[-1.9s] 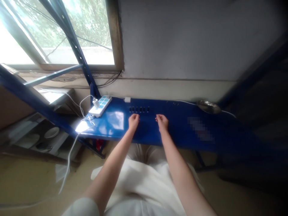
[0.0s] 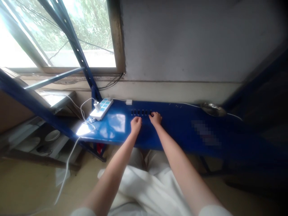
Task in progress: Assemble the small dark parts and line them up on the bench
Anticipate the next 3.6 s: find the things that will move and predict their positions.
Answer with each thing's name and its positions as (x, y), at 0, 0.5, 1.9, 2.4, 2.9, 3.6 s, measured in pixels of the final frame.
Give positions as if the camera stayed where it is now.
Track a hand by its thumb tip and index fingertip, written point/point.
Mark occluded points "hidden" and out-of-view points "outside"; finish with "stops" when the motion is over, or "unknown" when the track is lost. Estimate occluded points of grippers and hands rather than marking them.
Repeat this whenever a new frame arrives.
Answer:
small dark part: (150, 113) (152, 115) (151, 119) stops
left hand: (140, 118)/(142, 120) (141, 118)/(142, 120) (147, 120)/(147, 119) (146, 120)/(147, 124) (145, 118)/(145, 125) (145, 118)/(145, 121)
right hand: (150, 115)/(150, 115) (151, 115)/(151, 115) (153, 117)/(152, 121) stops

